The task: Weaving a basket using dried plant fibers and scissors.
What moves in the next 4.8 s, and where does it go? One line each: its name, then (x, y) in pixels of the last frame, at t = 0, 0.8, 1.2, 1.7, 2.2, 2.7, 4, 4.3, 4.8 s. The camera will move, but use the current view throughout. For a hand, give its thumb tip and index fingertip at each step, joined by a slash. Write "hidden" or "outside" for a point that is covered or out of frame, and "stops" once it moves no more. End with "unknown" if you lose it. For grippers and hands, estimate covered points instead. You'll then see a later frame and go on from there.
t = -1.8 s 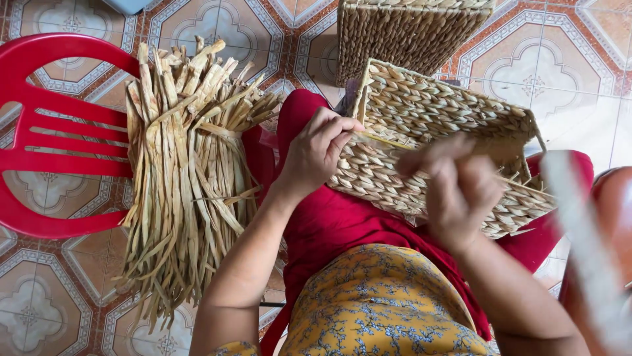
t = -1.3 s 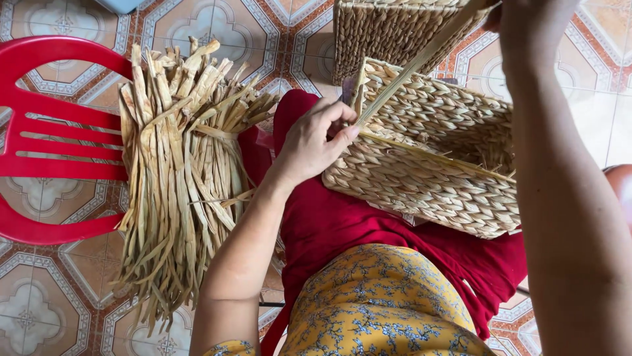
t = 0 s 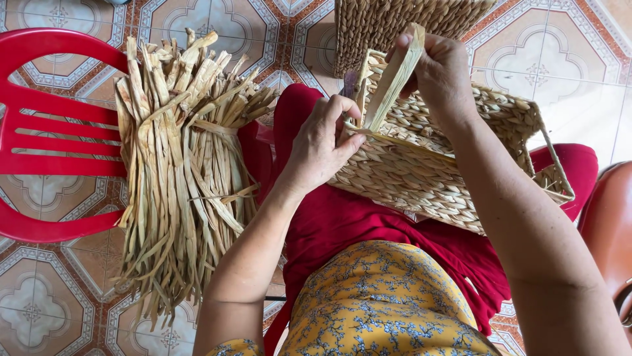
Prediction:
unfinished rectangular woven basket: (442, 148) (469, 144) (451, 144) (451, 146) (453, 144) (449, 145) (443, 145) (441, 146) (475, 141)
single dried fiber strip: (403, 61) (396, 92) (349, 192) (363, 203) (391, 227) (455, 107) (423, 52) (410, 57) (399, 67)
left hand: (362, 136)/(352, 115) (363, 122)/(359, 118) (363, 118)/(354, 114) (361, 119)/(350, 112) (359, 128)/(365, 122) (373, 141)/(377, 126) (372, 131)/(362, 122) (369, 131)/(361, 121) (362, 114)/(360, 118)
right hand: (402, 35)/(390, 63) (384, 139)/(392, 122) (356, 268)/(351, 259) (355, 192)/(348, 175) (396, 262)/(396, 244) (575, 84)/(535, 91) (413, 58)/(402, 71) (397, 79)/(387, 88) (389, 144)/(391, 127)

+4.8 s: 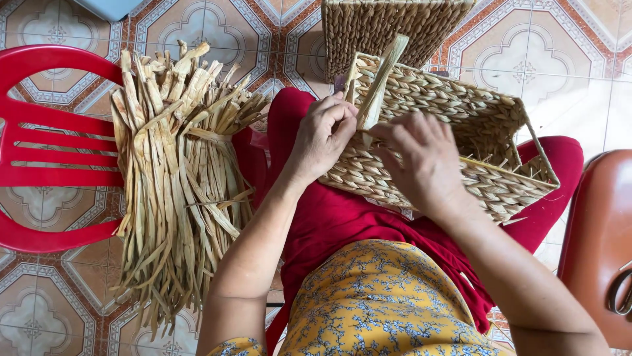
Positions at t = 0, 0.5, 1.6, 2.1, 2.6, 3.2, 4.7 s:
unfinished rectangular woven basket: (462, 140) (452, 140) (432, 145) (435, 147) (430, 143) (431, 145) (437, 143)
single dried fiber strip: (385, 71) (377, 82) (431, 220) (426, 56) (416, 47) (392, 70) (375, 198)
left hand: (352, 118)/(351, 122) (356, 120)/(351, 123) (356, 125)/(355, 123) (360, 131)/(360, 126) (364, 136)/(354, 126) (362, 137)/(351, 118) (363, 119)/(352, 116)
right hand: (379, 146)/(380, 129) (370, 164)/(373, 155) (398, 203)/(392, 187) (463, 18)/(445, 33) unknown

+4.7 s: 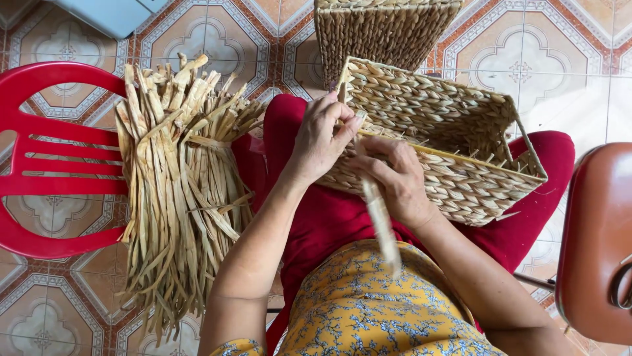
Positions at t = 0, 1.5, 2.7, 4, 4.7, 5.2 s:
unfinished rectangular woven basket: (433, 142) (427, 145) (470, 146) (435, 143) stops
single dried fiber strip: (373, 198) (397, 47) (372, 108) (427, 226) (410, 60) (407, 80)
left hand: (359, 122)/(349, 119) (362, 127)/(355, 125) (359, 125)/(353, 124) (362, 135)/(367, 129) (376, 136)/(363, 133) (373, 149)/(363, 135)
right hand: (359, 174)/(356, 160) (423, 12)/(415, 30) (385, 145)/(386, 128) (404, 200)/(399, 190) (428, 19)/outside (416, 64)/(406, 77)

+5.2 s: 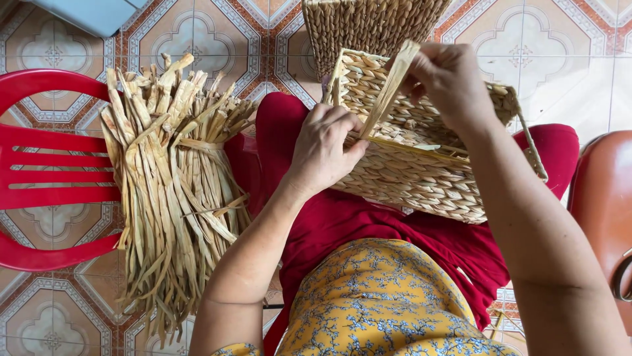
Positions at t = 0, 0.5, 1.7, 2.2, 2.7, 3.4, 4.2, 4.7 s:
unfinished rectangular woven basket: (428, 138) (423, 142) (427, 135) (428, 136) (402, 158) (424, 140) (413, 147) (426, 132)
single dried fiber strip: (397, 71) (383, 87) (387, 207) (429, 210) (422, 106) (393, 75) (380, 110) (378, 157)
left hand: (366, 143)/(354, 130) (360, 146)/(356, 121) (366, 127)/(352, 130) (365, 139)/(367, 133) (375, 136)/(364, 137) (374, 141)/(364, 132) (369, 130)/(361, 130) (369, 119)/(362, 125)
right hand: (406, 53)/(397, 67) (380, 73)/(370, 83) (379, 183)/(369, 162) (410, 201)/(401, 192) (395, 111)/(396, 106) (413, 66)/(406, 77) (400, 115)/(398, 110) (390, 193)/(388, 186)

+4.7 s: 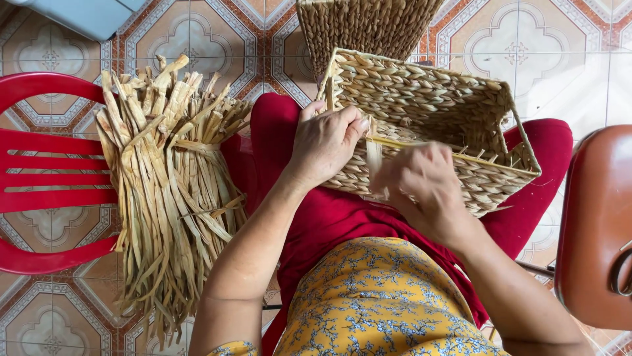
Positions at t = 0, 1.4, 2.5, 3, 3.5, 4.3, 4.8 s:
unfinished rectangular woven basket: (422, 131) (416, 139) (421, 141) (403, 129) (418, 132) (417, 140) (420, 139)
single dried fiber strip: (374, 156) (405, 67) (384, 101) (380, 114) (411, 187) (410, 65) (406, 98)
left hand: (365, 119)/(358, 125) (373, 143)/(363, 139) (371, 147)/(363, 124) (372, 130)/(362, 132) (372, 132)/(368, 130) (378, 129)/(368, 135) (390, 147)/(380, 132)
right hand: (387, 192)/(384, 185) (417, 44)/outside (389, 94)/(387, 102) (391, 143)/(396, 126) (440, 218)/(447, 213) (445, 37)/(473, 7) (421, 84)/(415, 73)

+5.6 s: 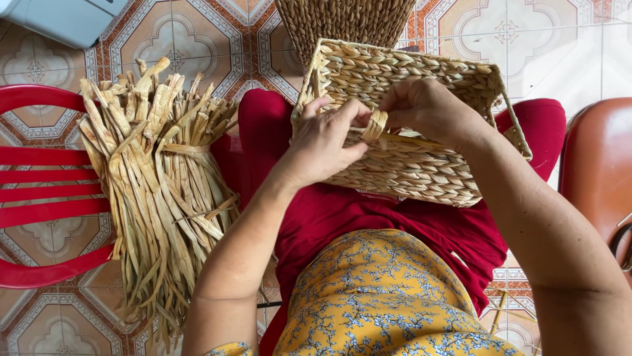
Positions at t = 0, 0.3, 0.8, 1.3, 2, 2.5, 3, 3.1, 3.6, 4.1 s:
unfinished rectangular woven basket: (409, 136) (406, 124) (410, 123) (408, 120) (411, 127) (410, 126) (411, 137) (411, 139) (413, 121) (413, 124)
single dried fiber strip: (376, 124) (380, 108) (380, 149) (412, 153) (401, 67) (394, 91) (382, 119) (382, 129) (383, 136) (436, 148)
left hand: (367, 142)/(363, 119) (368, 121)/(358, 122) (362, 113)/(356, 124) (368, 113)/(357, 114) (373, 136)/(370, 129) (376, 137)/(365, 124) (377, 141)/(369, 118) (377, 133)/(369, 122) (381, 120)/(369, 115) (375, 138)/(386, 134)
right hand: (382, 120)/(381, 114) (407, 118)/(404, 110) (391, 180)/(394, 174) (405, 159)/(404, 151) (414, 45)/(418, 19) (409, 78)/(404, 69) (388, 108)/(386, 104) (389, 119)/(386, 111) (388, 165)/(392, 157) (480, 150)/(491, 149)

